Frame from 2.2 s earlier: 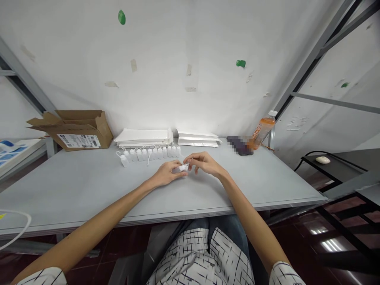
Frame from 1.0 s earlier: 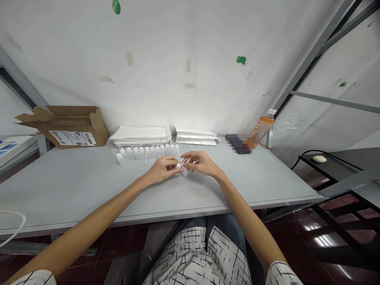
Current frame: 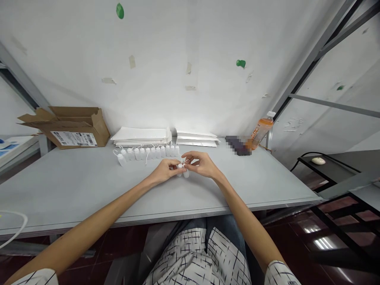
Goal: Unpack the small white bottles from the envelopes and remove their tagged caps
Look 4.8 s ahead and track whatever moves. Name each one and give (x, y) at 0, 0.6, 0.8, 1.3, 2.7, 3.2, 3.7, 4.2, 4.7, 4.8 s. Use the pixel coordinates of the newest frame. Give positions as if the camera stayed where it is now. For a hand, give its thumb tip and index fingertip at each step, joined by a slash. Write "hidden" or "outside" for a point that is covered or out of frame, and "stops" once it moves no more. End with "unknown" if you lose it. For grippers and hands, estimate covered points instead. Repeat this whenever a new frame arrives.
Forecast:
small white bottle: (180, 167) (180, 168) (180, 168) (180, 168) (139, 164) (125, 163) (128, 160) stops
small white bottle: (186, 173) (184, 173) (184, 172) (185, 172) (147, 166) (132, 164) stops
left hand: (187, 170)/(183, 173) (188, 172)/(183, 174) (188, 174)/(182, 175) (188, 174)/(181, 176) (98, 127)/(103, 137) (110, 137)/(112, 146) stops
right hand: (185, 166)/(182, 158) (185, 167)/(183, 167) (184, 167)/(183, 167) (183, 165)/(183, 164) (146, 155)/(142, 158) (130, 154)/(127, 158) (132, 151)/(129, 157) (130, 152)/(126, 156) (130, 153)/(126, 153) (128, 152)/(125, 151)

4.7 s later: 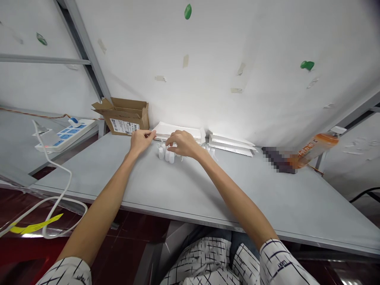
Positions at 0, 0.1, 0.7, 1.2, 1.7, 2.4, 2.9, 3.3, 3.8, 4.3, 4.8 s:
white padded envelope: (232, 139) (232, 139) (232, 139) (229, 141) (240, 145) (239, 179) (228, 183) (224, 179) (226, 183) (226, 162) (228, 154)
left hand: (156, 131)/(155, 138) (155, 131)/(155, 139) (150, 124)/(152, 133) (224, 167)/(216, 172) (214, 150)/(214, 138) (229, 199)/(233, 170) (221, 196)/(222, 179) (215, 189)/(211, 178) (214, 185)/(223, 175) (218, 163)/(225, 158) (225, 156)/(229, 151)
right hand: (170, 148)/(167, 147) (169, 147)/(167, 145) (237, 141)/(234, 133) (246, 143)/(240, 141) (263, 148)/(257, 145) (247, 170)/(238, 169) (234, 172)/(231, 167) (244, 176)/(240, 169) (248, 183)/(245, 180) (251, 170)/(247, 169) (250, 168)/(246, 166)

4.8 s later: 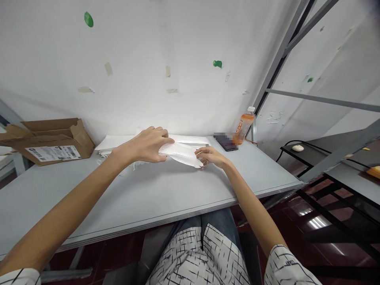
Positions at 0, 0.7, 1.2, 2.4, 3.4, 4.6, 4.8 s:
white padded envelope: (173, 150) (169, 149) (132, 125) (125, 138) stops
small white bottle: hidden hidden (198, 154) (183, 166) (162, 152) (122, 164) (127, 165)
small white bottle: hidden hidden (205, 159) (190, 170) (187, 167) (141, 168) (140, 167)
left hand: (167, 154)/(172, 148) (162, 151)/(168, 144) (130, 129)/(126, 121) (179, 168)/(181, 166) (165, 156)/(162, 153) (127, 161)/(128, 160) (129, 161)/(128, 160)
right hand: (197, 156)/(195, 156) (196, 158)/(198, 160) (202, 155)/(204, 155) (191, 164)/(191, 163) (196, 163)/(196, 165) (140, 159)/(142, 163) (140, 159)/(142, 163)

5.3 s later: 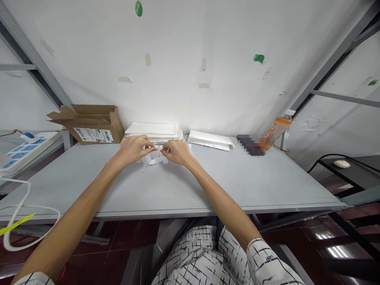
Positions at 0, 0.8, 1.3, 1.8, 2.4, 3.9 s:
left hand: (157, 147)/(153, 151) (147, 166)/(146, 170) (151, 151)/(150, 154) (153, 150)/(151, 152) (153, 151)/(150, 154) (155, 150)/(153, 152)

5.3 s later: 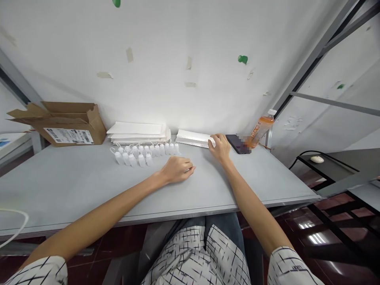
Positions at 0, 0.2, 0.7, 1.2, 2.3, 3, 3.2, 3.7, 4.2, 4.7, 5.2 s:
white padded envelope: (196, 138) (195, 137) (208, 125) (196, 153) (178, 148) (182, 137) (182, 137) (182, 137) (175, 129) (143, 127) (141, 128)
small white bottle: hidden hidden hidden hidden hidden hidden hidden hidden (205, 143) (201, 152) (193, 156)
small white bottle: hidden hidden hidden hidden hidden hidden hidden hidden (214, 146) (212, 150) (205, 144)
left hand: (193, 166)/(184, 172) (189, 166)/(180, 173) (187, 161)/(180, 169) (183, 162)/(183, 133) (176, 154)/(182, 146) (180, 141)/(182, 138) (177, 139)/(180, 137) (179, 140)/(183, 136) (174, 135)/(179, 127) (144, 129)/(141, 114) (155, 133)/(158, 131)
right hand: (210, 140)/(209, 137) (210, 143)/(209, 136) (223, 133)/(221, 133) (216, 151)/(214, 150) (205, 154)/(205, 146) (210, 152)/(207, 146) (209, 152)/(207, 147) (204, 154)/(204, 148) (209, 151)/(210, 151) (206, 155)/(209, 156) (196, 147)/(200, 152)

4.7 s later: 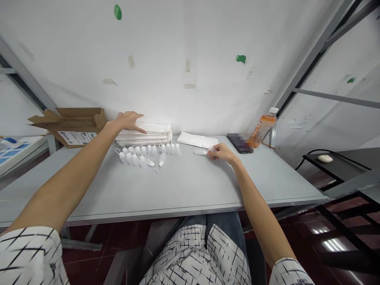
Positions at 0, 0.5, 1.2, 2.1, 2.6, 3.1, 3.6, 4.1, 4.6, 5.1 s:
small white bottle: (201, 152) (192, 156) (167, 158) stops
small white bottle: (212, 150) (203, 144) hidden (187, 139) (184, 156) (178, 158) stops
white padded envelope: (197, 140) (197, 140) (197, 140) (197, 140) (197, 140) (197, 140) (197, 140) (197, 140) (202, 136) (204, 133)
left hand: (146, 131)/(144, 116) (155, 134)/(158, 132) (134, 132)/(136, 134) (134, 132)/(136, 136) (135, 132)/(136, 136) (138, 134)/(138, 137) (137, 133)/(137, 137) (154, 134)/(155, 138) (211, 161)/(208, 165) (204, 160)/(202, 163)
right hand: (205, 155)/(209, 155) (194, 146)/(199, 151) (167, 152)/(174, 153) (183, 138)/(183, 140) (184, 161)/(184, 158) (178, 165)/(182, 162) (195, 159)/(194, 153) (212, 147)/(213, 137) (212, 145)/(211, 140) (214, 145)/(212, 142)

